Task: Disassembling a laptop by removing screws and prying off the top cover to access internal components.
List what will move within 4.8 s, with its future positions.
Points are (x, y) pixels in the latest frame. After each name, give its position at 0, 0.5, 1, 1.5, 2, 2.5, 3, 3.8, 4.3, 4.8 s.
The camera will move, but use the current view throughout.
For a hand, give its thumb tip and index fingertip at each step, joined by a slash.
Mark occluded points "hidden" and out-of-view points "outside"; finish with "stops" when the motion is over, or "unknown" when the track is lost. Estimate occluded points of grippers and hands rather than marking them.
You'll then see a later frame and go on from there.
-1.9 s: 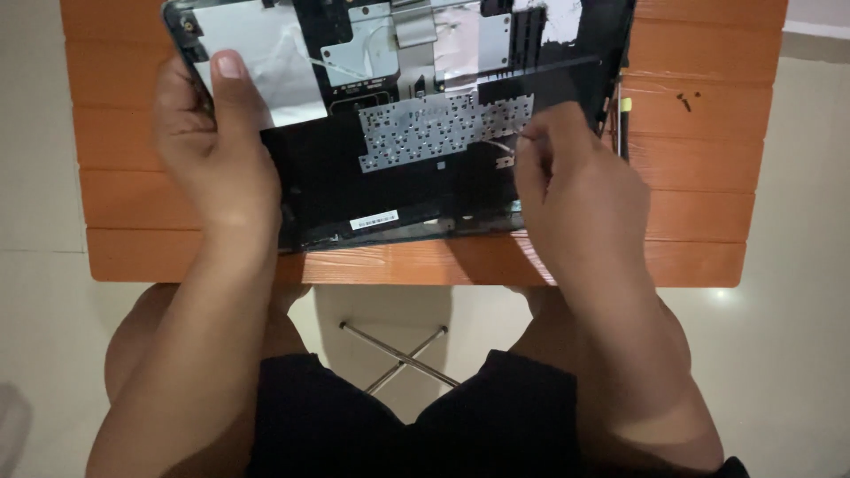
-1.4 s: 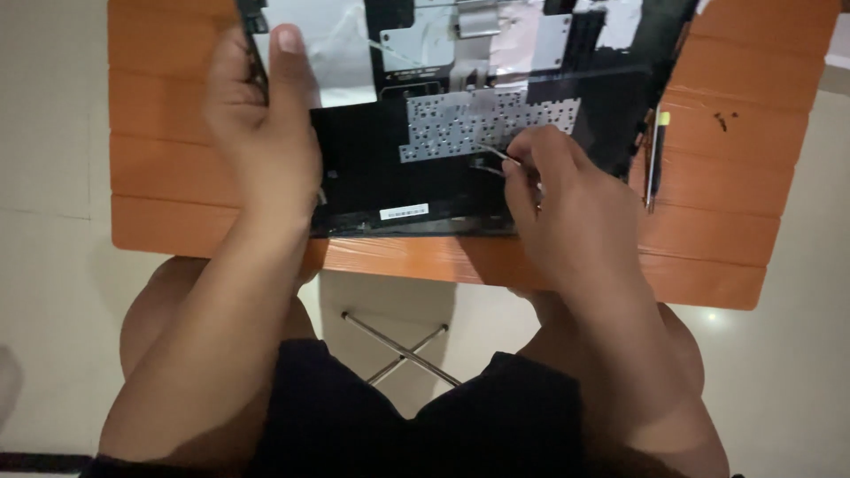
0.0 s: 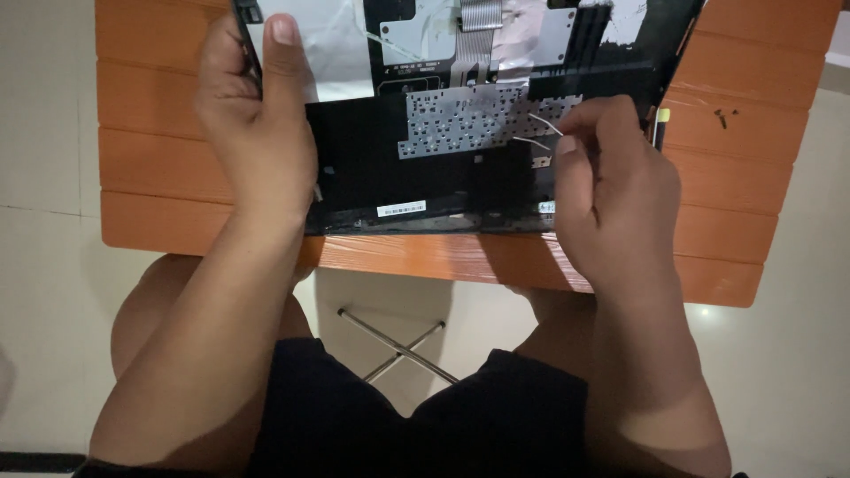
metal tweezers: (554, 138) (569, 129) (568, 124) (560, 124) (556, 130) (561, 135) (563, 133) (556, 127) (561, 128) (566, 122)
left hand: (275, 25)/(287, 53) (276, 25)/(290, 27) (278, 24)/(288, 17) (275, 25)/(288, 25) (275, 27)/(287, 20) (275, 27)/(289, 21) (273, 26)/(282, 22) (275, 25)/(285, 31) stops
right hand: (576, 149)/(568, 131) (585, 144)/(585, 135) (579, 138)/(576, 126) (572, 140)/(567, 126) (571, 142)/(562, 130) (568, 139)/(557, 129) (573, 133)/(563, 125) (573, 135)/(562, 122) (580, 132)/(565, 125) (584, 128)/(574, 119)

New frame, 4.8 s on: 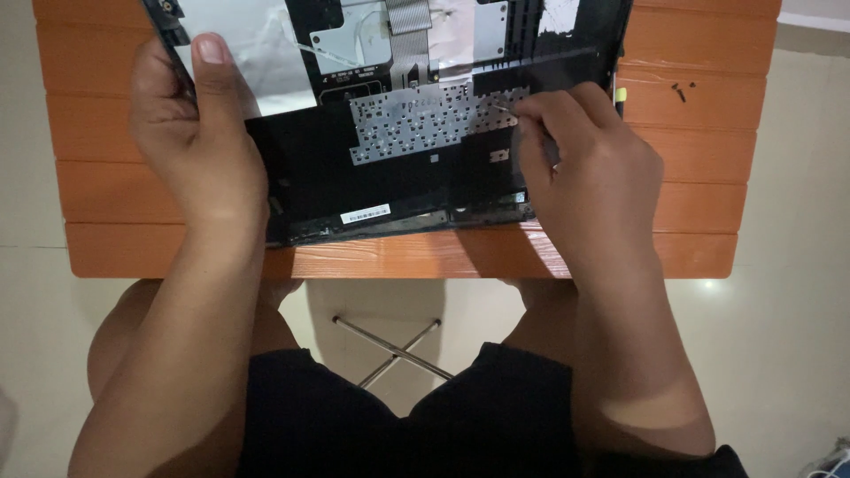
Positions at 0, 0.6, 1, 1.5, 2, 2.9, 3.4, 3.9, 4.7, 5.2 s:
black laptop top cover: (400, 96) (398, 96) (399, 96) (399, 96) (399, 95) (398, 101) (399, 103) (401, 103) (385, 115) (379, 116)
metal tweezers: (515, 114) (510, 107) (509, 106) (511, 112) (513, 112) (481, 130) (495, 128) (500, 128) (528, 107) (504, 114)
left hand: (199, 45)/(216, 54) (201, 46)/(216, 69) (201, 46)/(219, 60) (201, 48)/(218, 57) (199, 44)/(219, 43) (199, 42)/(222, 52) (202, 42)/(225, 73) (202, 42)/(226, 62) (190, 49)/(216, 38) (193, 56)/(207, 36)
right hand: (533, 119)/(522, 110) (528, 115)/(517, 109) (527, 117)/(515, 107) (524, 117)/(514, 109) (520, 117)/(513, 109) (481, 156)/(488, 117) (501, 147)/(500, 124) (506, 146)/(510, 111) (526, 129)/(524, 83) (513, 136)/(515, 94)

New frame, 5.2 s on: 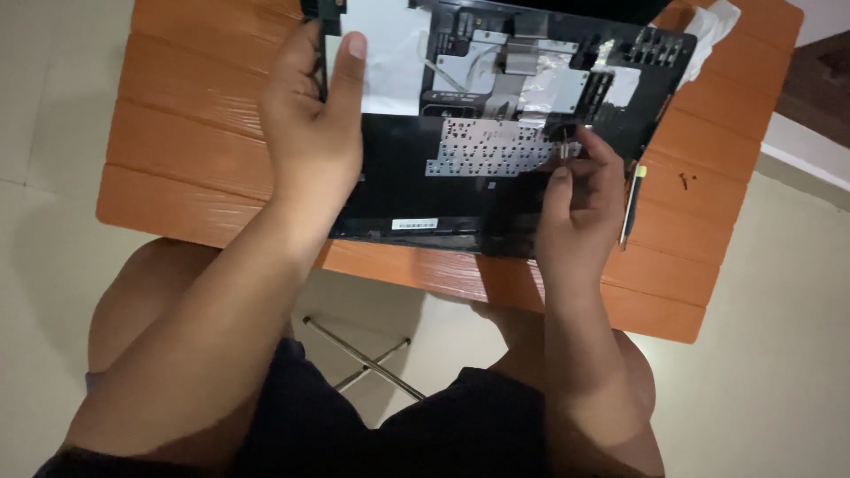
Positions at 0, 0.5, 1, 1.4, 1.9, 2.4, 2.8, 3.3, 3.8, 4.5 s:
metal tweezers: (564, 154) (574, 154) (577, 155) (582, 153) (587, 155) (592, 156) (590, 159) (560, 165) (547, 155) (557, 152)
left hand: (350, 40)/(356, 29) (351, 34)/(358, 29) (351, 34)/(360, 29) (354, 35)/(360, 43) (350, 32)/(349, 67) (352, 32)/(355, 58) (353, 32)/(354, 53) (351, 31)/(346, 66) (361, 42)/(365, 64) (362, 46)/(359, 56)
right hand: (568, 173)/(577, 140) (577, 174)/(589, 132) (579, 172)/(586, 129) (584, 173)/(592, 132) (591, 169)/(600, 131) (596, 170)/(596, 129) (589, 170)/(593, 130) (567, 187)/(564, 172) (554, 174)/(556, 162) (560, 172)/(566, 162)

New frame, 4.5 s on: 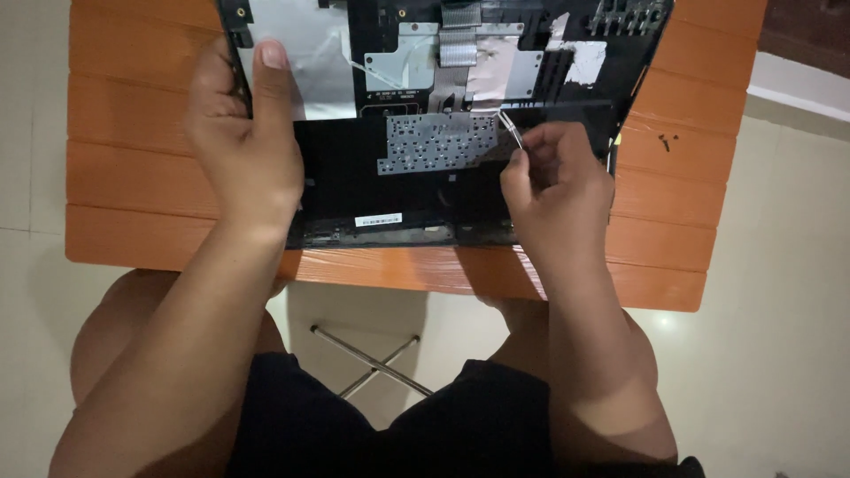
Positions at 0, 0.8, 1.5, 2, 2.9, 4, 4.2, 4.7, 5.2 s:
metal tweezers: (515, 135) (519, 126) (518, 137) (516, 137) (522, 137) (500, 144) (505, 144) (517, 146) (499, 150)
left hand: (266, 49)/(276, 55) (267, 53)/(273, 50) (268, 55)/(273, 54) (265, 51)/(272, 57) (268, 54)/(273, 49) (272, 43)/(279, 42) (274, 52)/(280, 51) (261, 57)/(272, 70) (261, 54)/(273, 73)
right hand: (519, 157)/(525, 147) (526, 146)/(530, 138) (525, 159)/(529, 150) (523, 158)/(527, 150) (529, 159)/(532, 151) (514, 167)/(500, 118) (516, 166)/(500, 121) (524, 166)/(528, 153) (507, 171)/(513, 161)

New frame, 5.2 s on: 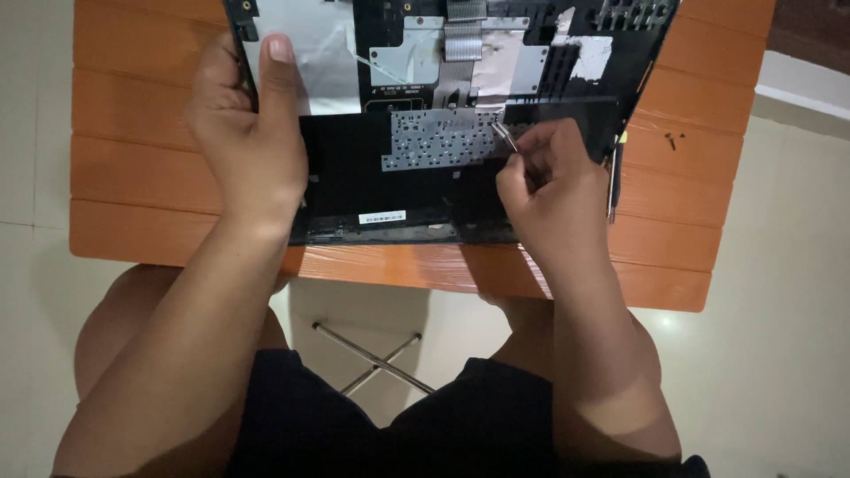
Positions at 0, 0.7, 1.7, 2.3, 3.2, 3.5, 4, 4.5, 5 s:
metal tweezers: (510, 142) (508, 142) (498, 142) (492, 149) (494, 144) (493, 138) (495, 137) (478, 149) (469, 158)
left hand: (273, 41)/(284, 62) (274, 44)/(284, 47) (271, 41)/(286, 34) (277, 37)/(290, 59) (323, 57)/(294, 56) stops
right hand: (517, 163)/(524, 153) (513, 161)/(521, 149) (508, 162)/(513, 147) (500, 167)/(501, 152) (501, 165)/(502, 151) (500, 158)/(503, 145) (503, 154)/(505, 145) (485, 165)/(487, 155) (479, 173)/(477, 162)

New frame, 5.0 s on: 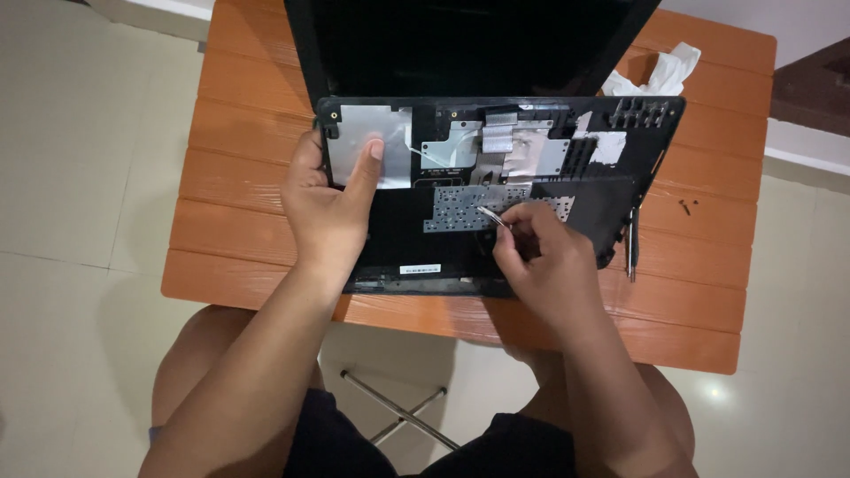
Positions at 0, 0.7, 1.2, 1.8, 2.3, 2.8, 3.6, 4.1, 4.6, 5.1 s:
metal tweezers: (497, 219) (491, 213) (501, 214) (501, 210) (500, 209) (506, 212) (471, 220) (484, 213) (471, 217) (465, 216)
left hand: (380, 139)/(357, 139) (382, 140)/(357, 138) (381, 139)/(355, 139) (384, 136)/(359, 136) (380, 137)/(357, 135) (379, 137)/(355, 135) (379, 150)/(360, 139) (377, 166)/(364, 126) (381, 164)/(367, 120) (382, 165)/(369, 127)
right hand: (505, 233)/(504, 223) (494, 229)/(492, 210) (515, 231)/(507, 213) (511, 228)/(505, 209) (510, 226)/(502, 211) (513, 228)/(510, 211) (477, 233)/(482, 227) (489, 223)/(493, 218) (478, 228)/(486, 225) (473, 226)/(482, 227)

